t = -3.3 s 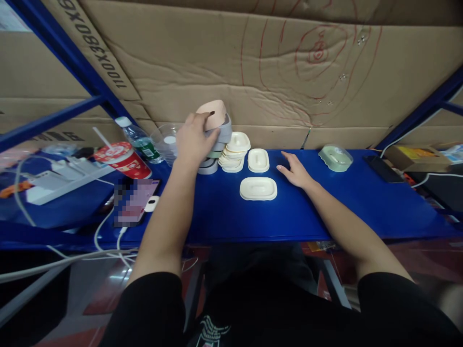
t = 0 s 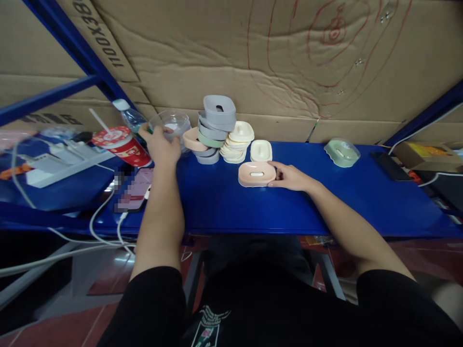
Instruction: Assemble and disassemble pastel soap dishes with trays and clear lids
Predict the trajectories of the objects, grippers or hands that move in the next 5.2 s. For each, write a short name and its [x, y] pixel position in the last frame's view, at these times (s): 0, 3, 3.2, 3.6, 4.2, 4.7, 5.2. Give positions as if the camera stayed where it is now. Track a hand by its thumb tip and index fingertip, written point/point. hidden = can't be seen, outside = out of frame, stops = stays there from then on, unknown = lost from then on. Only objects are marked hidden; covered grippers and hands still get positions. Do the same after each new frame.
pink soap dish: [257, 173] [257, 175] [258, 175] [259, 176] [314, 151] [319, 147] [324, 153]
clear lid: [172, 125] [258, 170] [259, 170] [259, 171] [316, 147] [320, 144] [325, 148]
left hand: [180, 133]/[172, 134] [248, 164]/[250, 160] [248, 165]/[249, 159] [253, 164]/[256, 162] [255, 180]/[254, 168] stops
right hand: [267, 187]/[264, 163] [269, 164]/[278, 181] [269, 163]/[279, 181] [266, 184]/[259, 166] [309, 154]/[316, 148] [301, 158]/[309, 148] [261, 176]/[260, 160]

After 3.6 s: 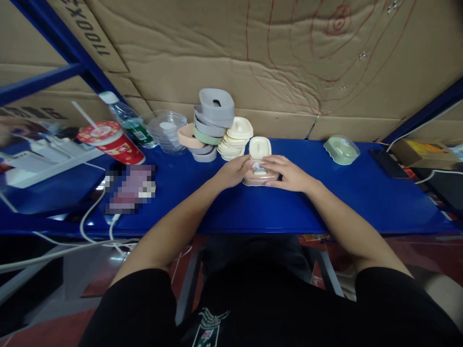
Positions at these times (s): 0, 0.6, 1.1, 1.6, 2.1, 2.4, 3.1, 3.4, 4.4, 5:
pink soap dish: [259, 174] [315, 148] [319, 144] [326, 150] stops
clear lid: [259, 169] [316, 144] [320, 141] [326, 145] stops
cream tray: [260, 147] [260, 147] [260, 147] [259, 147] [271, 169] [258, 176] [261, 185] [261, 185] [259, 186] hidden
grey soap dish: [216, 103] [216, 103] [216, 103] [216, 103] [216, 103] [217, 105] [265, 163] [266, 168] [259, 174] [259, 174]
left hand: [252, 162]/[255, 159] [254, 178]/[253, 166] [254, 180]/[254, 167] [254, 181]/[253, 167] [229, 129]/[222, 115] [221, 115]/[212, 103] [247, 176]/[249, 168] [245, 171]/[256, 162] [250, 172]/[251, 164] [171, 129]/[161, 128]
right hand: [266, 183]/[259, 164] [310, 151]/[315, 145] [300, 155]/[308, 145] [261, 174]/[259, 157] [273, 167]/[274, 156] [269, 176]/[264, 166] [299, 139]/[280, 144] [276, 160]/[276, 162] [269, 172]/[270, 161] [269, 171]/[269, 164]

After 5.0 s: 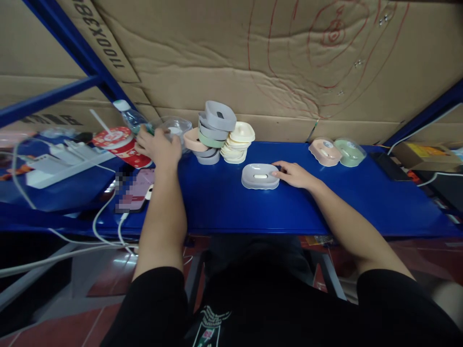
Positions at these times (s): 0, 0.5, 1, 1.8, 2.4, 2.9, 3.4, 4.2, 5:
grey soap dish: [260, 176] [259, 177] [261, 176] [260, 177] [263, 174] [296, 151] [302, 150] stops
clear lid: [174, 130] [160, 112] [263, 156] [261, 172] [264, 170] [296, 148] [303, 145] stops
cream tray: [242, 132] [242, 132] [242, 132] [242, 132] [242, 132] [242, 132] [242, 132] [242, 132] [253, 124]
left hand: [178, 134]/[168, 133] [166, 123]/[158, 124] [236, 144]/[237, 159] [256, 166]/[248, 172] [256, 164]/[251, 172] [254, 167]/[249, 160] [232, 135]/[224, 119] [226, 129]/[217, 112] [224, 131]/[216, 114]
right hand: [270, 173]/[270, 167] [270, 173]/[270, 167] [285, 164]/[280, 155] [270, 166]/[283, 182] [269, 176]/[269, 162] [291, 156]/[298, 145] [275, 166]/[278, 154] [272, 166]/[275, 152] [258, 144]/[256, 139]

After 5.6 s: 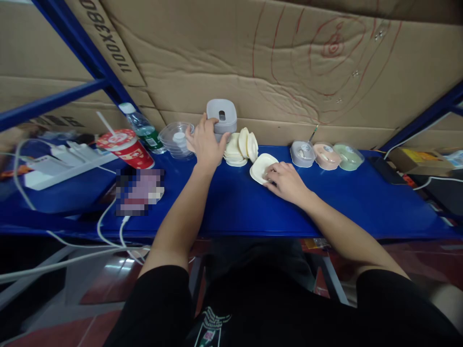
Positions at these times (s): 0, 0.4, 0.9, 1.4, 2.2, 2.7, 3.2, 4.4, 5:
cream tray: [263, 169] [264, 180] [263, 183] [263, 183] [261, 202] hidden hidden hidden hidden
grey soap dish: [221, 115] [223, 109] [266, 158] [263, 183] [261, 190] stops
clear lid: [177, 137] [177, 137] [177, 137] [177, 137] [177, 137] [178, 134] hidden [263, 187] [262, 185]
left hand: [229, 133]/[220, 120] [230, 132]/[221, 119] [251, 173]/[249, 162] [252, 197]/[251, 184] [244, 180]/[252, 183] [188, 138]/[178, 136] unknown
right hand: [264, 184]/[264, 181] [262, 194]/[262, 192] [292, 147]/[280, 147] [270, 172]/[271, 170] [268, 188]/[274, 185] [268, 187]/[270, 183] [267, 186]/[269, 183] [270, 180]/[285, 194] [269, 176]/[282, 190]

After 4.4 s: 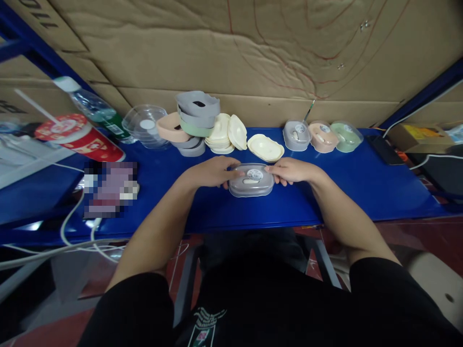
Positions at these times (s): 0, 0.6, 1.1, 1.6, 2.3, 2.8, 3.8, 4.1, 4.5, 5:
cream tray: [265, 147] [265, 147] [264, 147] [262, 147] [281, 112] [272, 138] [247, 180] stops
grey soap dish: [251, 182] [249, 181] [252, 180] [254, 184] [271, 147] [270, 146] [266, 141] stops
clear lid: [252, 176] [251, 174] [254, 173] [257, 176] [271, 141] [271, 139] [270, 134] stops
grey soap dish: [198, 103] [198, 103] [198, 103] [198, 103] [198, 103] [198, 103] [198, 104] [194, 100] [187, 98] [211, 114]
left hand: [245, 177]/[246, 173] [241, 181]/[250, 168] [244, 179]/[253, 166] [238, 190]/[252, 168] [269, 175]/[266, 151] [254, 160]/[248, 151] [211, 122]/[192, 93] [204, 121]/[196, 108] [200, 119]/[189, 110] unknown
right hand: [260, 168]/[278, 182] [258, 164]/[274, 178] [265, 154]/[273, 159] [268, 161]/[267, 150] [290, 129]/[288, 117] [292, 133]/[285, 145] [256, 173]/[257, 164] stops

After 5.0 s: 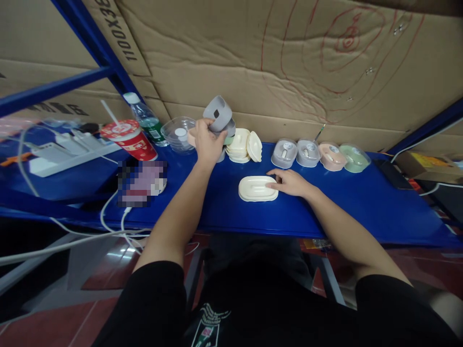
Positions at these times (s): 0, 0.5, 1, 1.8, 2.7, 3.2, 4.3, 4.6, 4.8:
grey soap dish: [236, 128] [254, 142] [274, 157] [260, 186] [263, 184] stops
clear lid: [179, 131] [179, 131] [179, 131] [179, 131] [179, 131] [179, 131] [179, 131] [185, 102] [236, 122]
right hand: [267, 185]/[266, 175] [268, 182]/[267, 171] [288, 156]/[283, 167] [269, 175]/[272, 179] [272, 174]/[272, 177] [272, 174]/[272, 177] [272, 174]/[272, 177] [272, 174]/[273, 176] [275, 166]/[278, 157]

